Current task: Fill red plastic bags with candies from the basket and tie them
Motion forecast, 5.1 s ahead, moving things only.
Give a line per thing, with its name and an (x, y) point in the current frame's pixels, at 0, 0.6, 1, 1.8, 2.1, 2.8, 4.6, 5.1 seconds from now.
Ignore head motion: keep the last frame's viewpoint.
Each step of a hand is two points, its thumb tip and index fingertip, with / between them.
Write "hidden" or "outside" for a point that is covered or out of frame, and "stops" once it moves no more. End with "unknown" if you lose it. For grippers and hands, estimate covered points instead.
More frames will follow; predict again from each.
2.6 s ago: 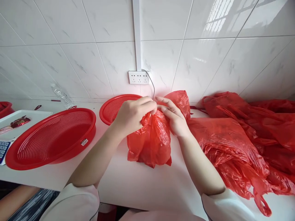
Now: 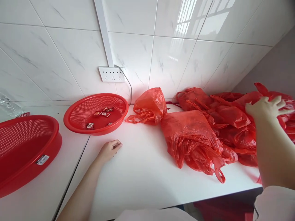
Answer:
filled red plastic bag: (268, 102) (246, 104) (246, 104) (246, 104) hidden hidden hidden hidden
red plastic bag with handles: (143, 118) (140, 119) (157, 106) (134, 129) (120, 139) (140, 137) (127, 148) (126, 149)
red bag of spare bags: (151, 103) (151, 103) (158, 96) (152, 102) stops
left hand: (122, 145)/(121, 148) (121, 147)/(120, 150) (120, 147)/(119, 150) (115, 146)/(111, 141) (126, 143)/(93, 121) (89, 171)/(96, 165) (116, 153)/(121, 150) (117, 148)/(122, 146)
right hand: (244, 104)/(255, 96) (150, 117)/(148, 117) (169, 88)/(169, 91) (144, 114)/(145, 116) (132, 129)/(134, 131) (143, 120)/(147, 118) (130, 140)/(129, 139) (135, 150)/(127, 153)

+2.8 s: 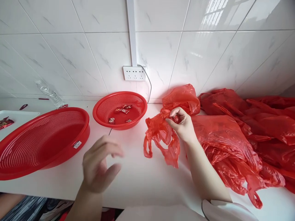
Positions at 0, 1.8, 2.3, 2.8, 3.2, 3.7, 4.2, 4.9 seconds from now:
red plastic bag with handles: (163, 136) (145, 144) (145, 145) (147, 146) (147, 146) (144, 148) stops
red plastic mesh basket: (120, 110) (120, 110) (120, 110) (120, 110) (120, 110) (122, 105) (138, 100) (145, 100)
left hand: (124, 161)/(128, 157) (135, 147)/(140, 145) (137, 143)/(141, 142) (132, 156)/(143, 142) (121, 125)/(131, 130) (126, 130)/(128, 127) (136, 136)/(140, 129) (138, 137)/(141, 131)
right hand: (166, 119)/(172, 117) (149, 137)/(147, 136) (154, 147)/(147, 149) (159, 148)/(152, 137) (160, 146)/(151, 134) (150, 137)/(144, 131) (146, 130)/(145, 126) (143, 134)/(141, 127)

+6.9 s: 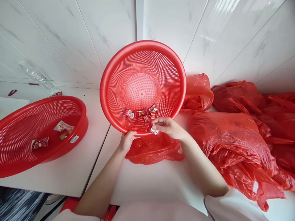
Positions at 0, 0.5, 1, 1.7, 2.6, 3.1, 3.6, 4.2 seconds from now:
red plastic mesh basket: (143, 89) (154, 90) (135, 88) (154, 92) (139, 88) (141, 90) (142, 92) (138, 90)
small red and white candy: (155, 130) (150, 142) (150, 142) (150, 142) (150, 142) (150, 142) hidden hidden
red candy with white lettering: (152, 110) (156, 116) (149, 127) (156, 147) stops
red and gold candy: (141, 113) (141, 113) (141, 113) (141, 113) (152, 120) (156, 123) (148, 142) (148, 142)
bright red wrapped candy: hidden hidden hidden hidden (139, 119) (139, 119) (139, 119) (148, 123)
right hand: (154, 128)/(150, 127) (147, 131)/(147, 120) (152, 125)/(148, 119) (150, 127)/(150, 119) unknown

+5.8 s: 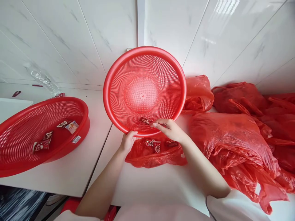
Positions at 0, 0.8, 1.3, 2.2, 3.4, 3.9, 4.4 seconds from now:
red plastic mesh basket: (144, 92) (142, 90) (134, 88) (165, 63) (70, 113) (42, 156) (49, 132)
red plastic mesh basket: (41, 135) (41, 135) (41, 135) (27, 140) hidden (142, 107) (144, 104)
red candy with white picture: (147, 122) (152, 124) (150, 146) (150, 146) hidden hidden hidden
left hand: (138, 131)/(140, 128) (136, 130)/(139, 126) (132, 128)/(134, 121) (98, 125)/(75, 121) unknown
right hand: (154, 126)/(151, 127) (154, 122)/(149, 119) (154, 129)/(149, 127) (181, 112)/(188, 105) (156, 136)/(158, 127) (93, 154)/(94, 144) (119, 145)/(115, 139)

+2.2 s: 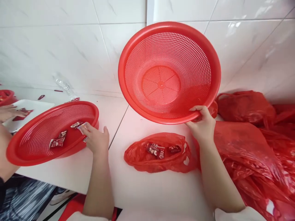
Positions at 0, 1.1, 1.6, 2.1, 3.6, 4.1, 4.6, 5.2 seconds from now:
red plastic bag with handles: (159, 153) (159, 153) (159, 153) (159, 153) (156, 150) (163, 139) (163, 149) (159, 152)
red plastic mesh basket: (169, 74) (93, 111) (63, 147) (68, 128) stops
red plastic mesh basket: (54, 133) hidden (148, 110) (150, 108) stops
right hand: (184, 117)/(191, 111) (159, 137)/(161, 129) (102, 151)/(103, 142) (126, 144)/(122, 138) (175, 168)/(176, 148) (179, 123)/(172, 119) unknown

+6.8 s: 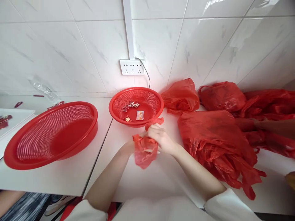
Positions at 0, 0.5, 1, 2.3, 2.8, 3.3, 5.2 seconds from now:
red plastic bag with handles: (146, 147) (142, 142) (143, 146) (139, 142) (140, 149) (141, 140) outside
left hand: (142, 126)/(144, 127) (147, 128)/(150, 133) (153, 141)/(154, 135) unknown
right hand: (147, 140)/(148, 142) (158, 129)/(157, 131) (159, 135)/(154, 126) (150, 134)/(151, 139) (160, 129)/(159, 133) (153, 133)/(165, 138) unknown

